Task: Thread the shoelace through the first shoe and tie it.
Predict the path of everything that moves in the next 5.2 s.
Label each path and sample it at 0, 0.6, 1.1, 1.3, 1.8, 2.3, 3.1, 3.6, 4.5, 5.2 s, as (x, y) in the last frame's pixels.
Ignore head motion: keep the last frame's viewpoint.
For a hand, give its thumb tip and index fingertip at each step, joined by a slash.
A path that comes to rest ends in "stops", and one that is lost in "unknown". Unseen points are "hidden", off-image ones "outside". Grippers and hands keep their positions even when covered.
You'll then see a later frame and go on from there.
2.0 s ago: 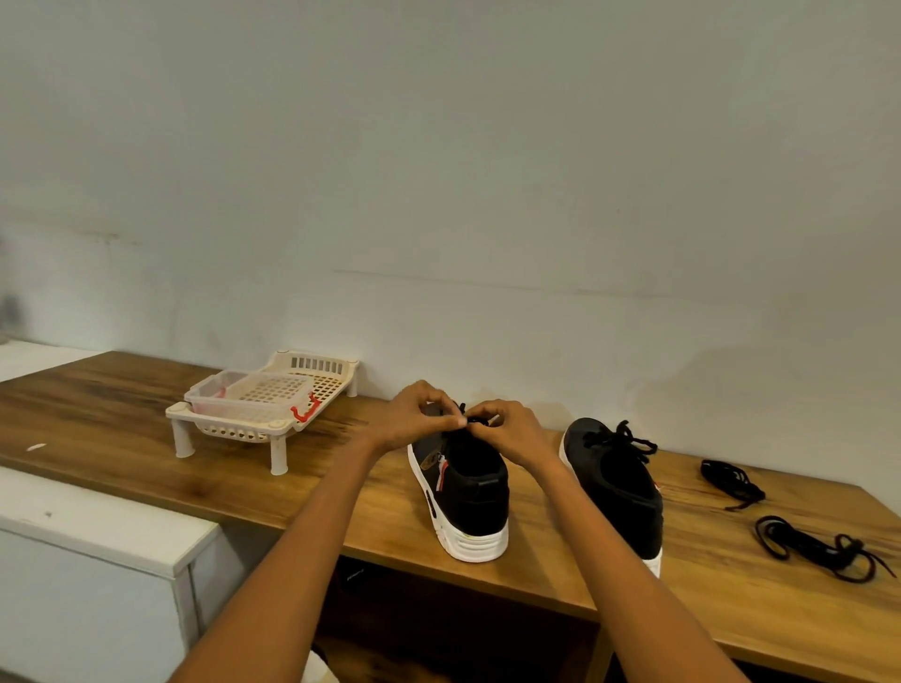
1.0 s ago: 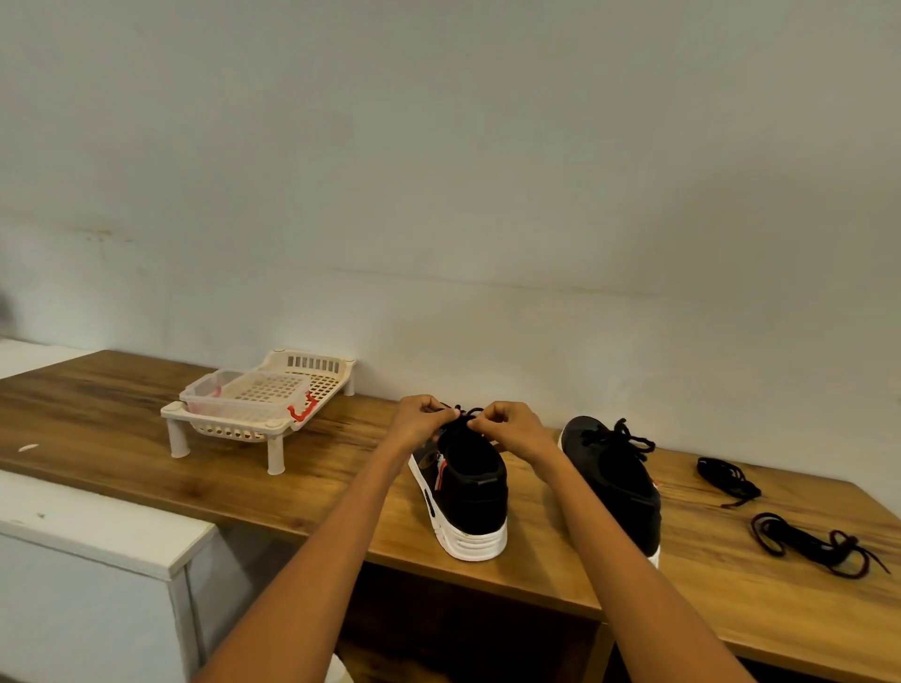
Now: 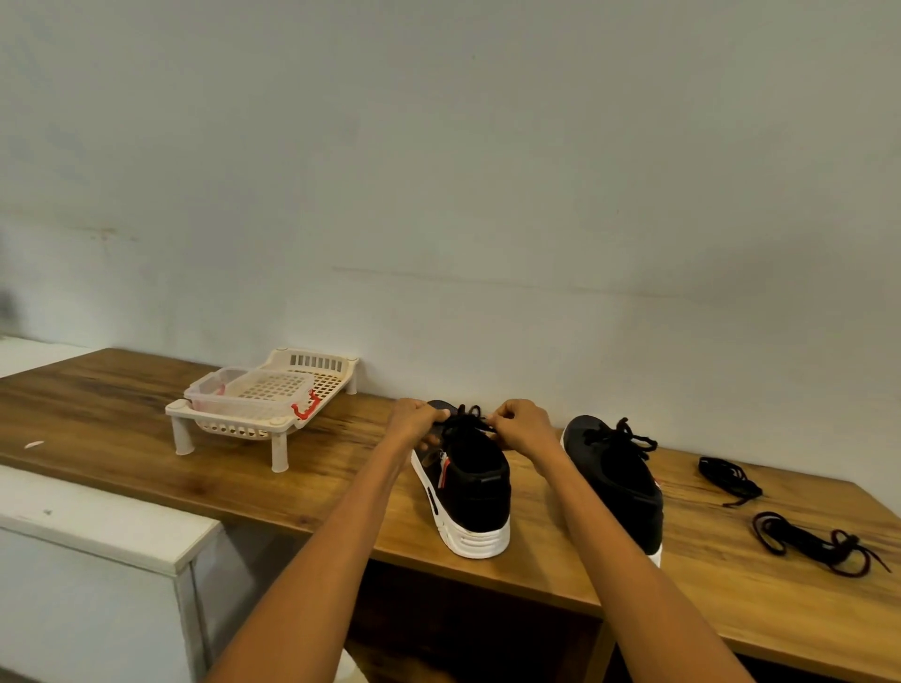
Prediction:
black sneaker with white sole: (465, 486) (464, 487) (464, 486) (464, 486) (467, 492) (465, 494) (468, 490) (467, 488) (506, 479) (524, 482)
black shoelace: (469, 418) (464, 418) (467, 423) (466, 420) (462, 420) (454, 415) (468, 417) (462, 419) (523, 418) (523, 418)
left hand: (449, 413)/(443, 421) (451, 411)/(453, 416) (441, 418)/(446, 425) (434, 394)/(443, 410) (457, 413)/(462, 423) (449, 408)/(453, 422) (460, 408)/(454, 416) (455, 415)/(449, 423) (490, 413)/(486, 425) (544, 486)/(520, 462)
right hand: (494, 417)/(492, 426) (471, 414)/(478, 432) (488, 424)/(496, 437) (490, 410)/(487, 429) (464, 416)/(466, 423) (461, 415)/(468, 418) (506, 392)/(500, 418) (475, 417)/(483, 430) (533, 440)/(533, 440) (588, 512)/(621, 487)

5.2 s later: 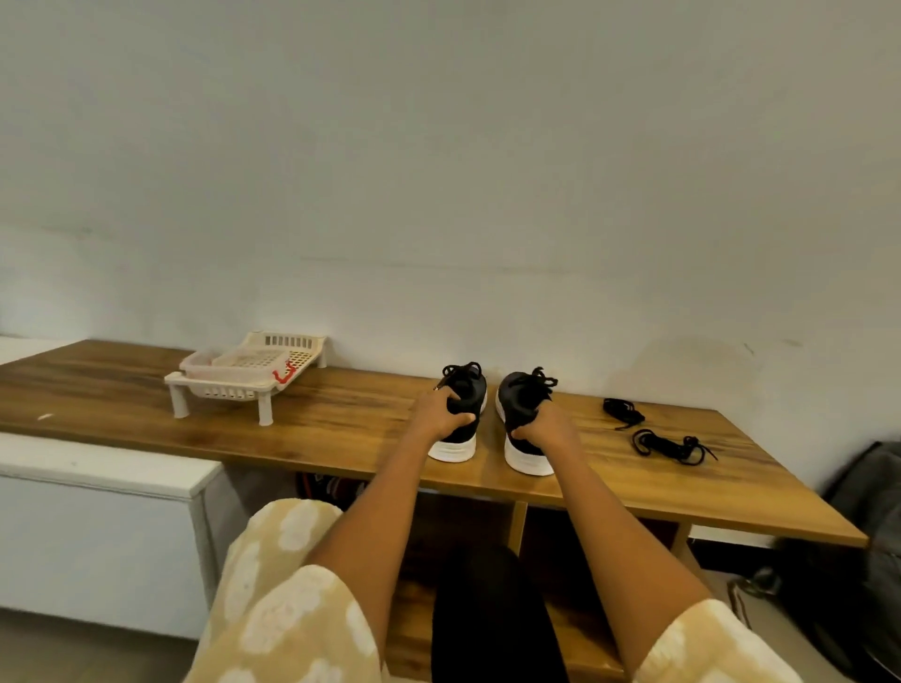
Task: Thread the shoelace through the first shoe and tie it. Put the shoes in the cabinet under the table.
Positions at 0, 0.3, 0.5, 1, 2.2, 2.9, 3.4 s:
black sneaker with white sole: (459, 414) (459, 401) (459, 401) (437, 419) (345, 603) (380, 544) (389, 546)
black sneaker with white sole: (524, 420) (512, 406) (510, 407) (501, 427) (423, 604) (449, 551) (443, 550)
black shoelace: (460, 375) (460, 375) (460, 375) (445, 379) (359, 547) hidden hidden
left hand: (473, 415)/(457, 401) (480, 408)/(452, 400) (478, 410)/(451, 399) (449, 447)/(439, 435) (349, 682)/(343, 663) (380, 580)/(371, 558) (388, 589)/(384, 563)
right hand: (507, 432)/(533, 415) (491, 419)/(519, 408) (492, 418)/(518, 408) (490, 453)/(505, 443) outside/(419, 665) (441, 580)/(459, 563) (431, 591)/(445, 568)

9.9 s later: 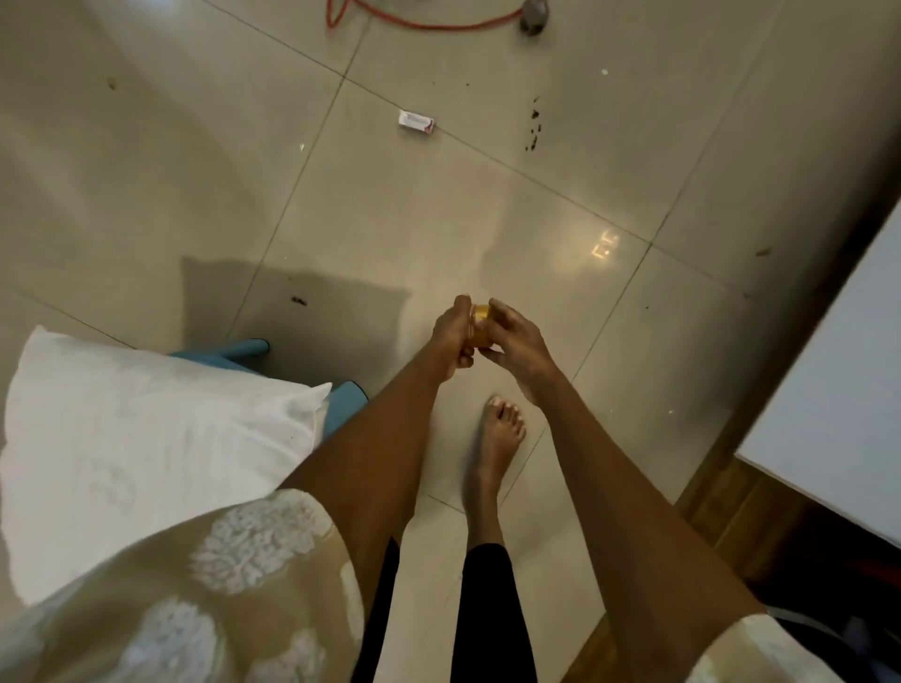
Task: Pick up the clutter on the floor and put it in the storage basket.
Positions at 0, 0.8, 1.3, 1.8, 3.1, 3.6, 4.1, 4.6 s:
orange jar lid: (481, 324) (495, 317) (497, 311) (488, 314) (500, 190) (607, 374) outside outside
small clear jar: (466, 325) (487, 313) (488, 306) (479, 311) (491, 188) (640, 377) hidden hidden
small white eraser box: (415, 123) (415, 123) (415, 123) (415, 123) (431, 136) (580, 324) outside outside
left hand: (467, 297)/(479, 322) (487, 277)/(502, 309) (484, 277)/(495, 309) (476, 282)/(493, 312) (431, 129)/(415, 123) (596, 330)/(580, 317) outside unknown
right hand: (481, 318)/(484, 306) (505, 286)/(518, 287) (517, 281)/(516, 293) (492, 305)/(498, 293) (482, 189)/(511, 172) (601, 361)/(652, 372) outside outside

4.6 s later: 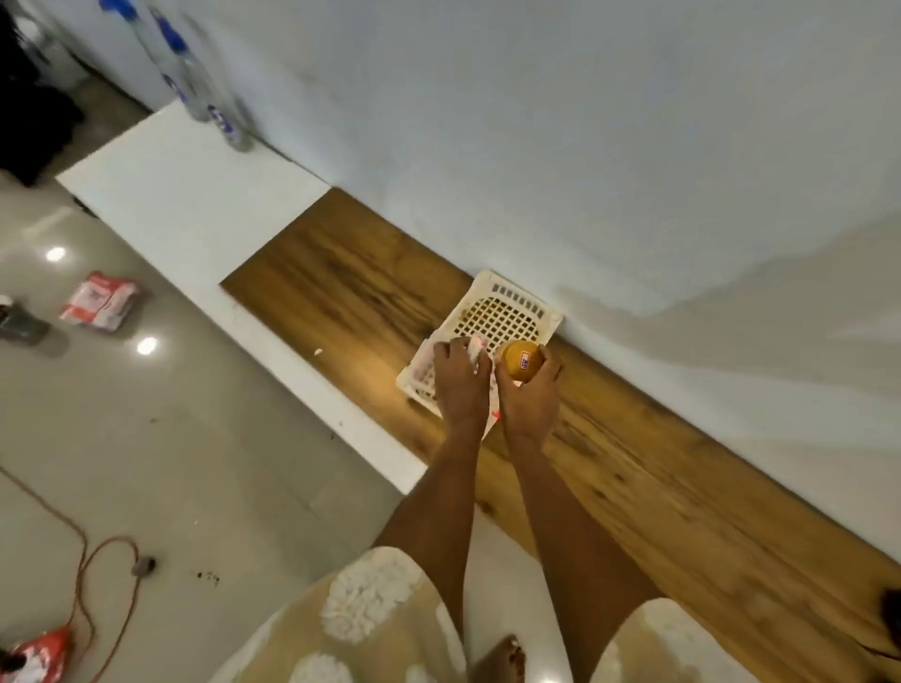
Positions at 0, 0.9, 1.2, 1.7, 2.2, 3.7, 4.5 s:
orange jar lid: (522, 360) (509, 308) stops
small clear jar: (518, 365) (507, 312) stops
small white eraser box: (476, 348) (477, 311) (477, 302) stops
left hand: (480, 348)/(468, 343) (486, 289)/(472, 282) (573, 350)/(564, 350) outside outside outside outside
right hand: (498, 353)/(540, 347) (504, 310)/(534, 298) (582, 383)/(598, 381) outside outside outside outside

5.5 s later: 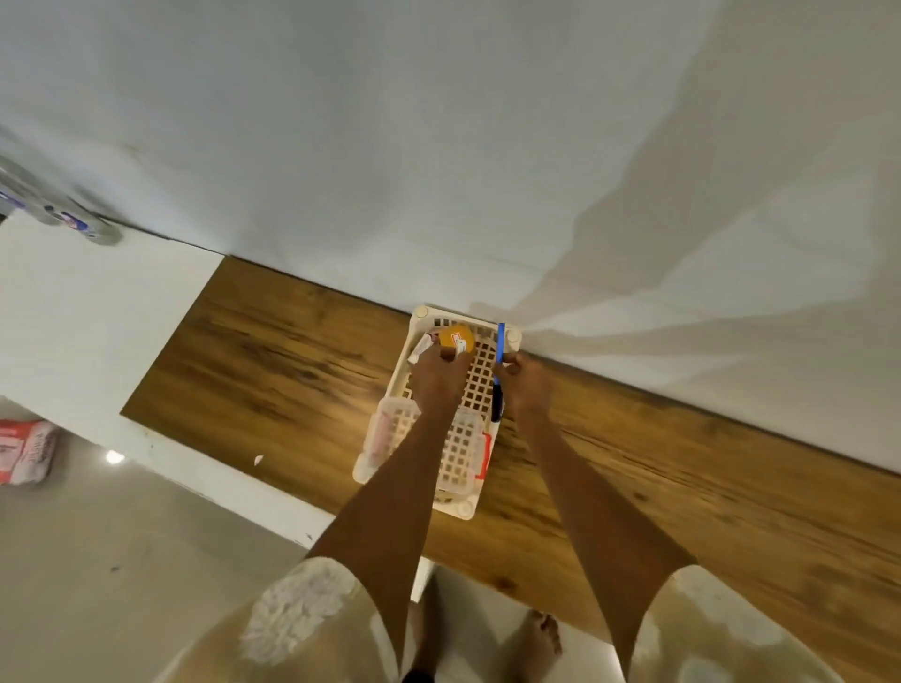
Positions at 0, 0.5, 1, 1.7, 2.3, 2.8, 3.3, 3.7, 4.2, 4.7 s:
blue and black pen: (498, 370) (482, 375) (485, 379) (542, 440) hidden hidden hidden hidden hidden hidden
small white stick-shaped item: (460, 348) hidden hidden (535, 424) hidden hidden hidden hidden hidden hidden
right hand: (496, 364)/(499, 363) (495, 374)/(503, 371) (500, 385)/(505, 376) outside/(791, 677) outside outside outside outside outside outside

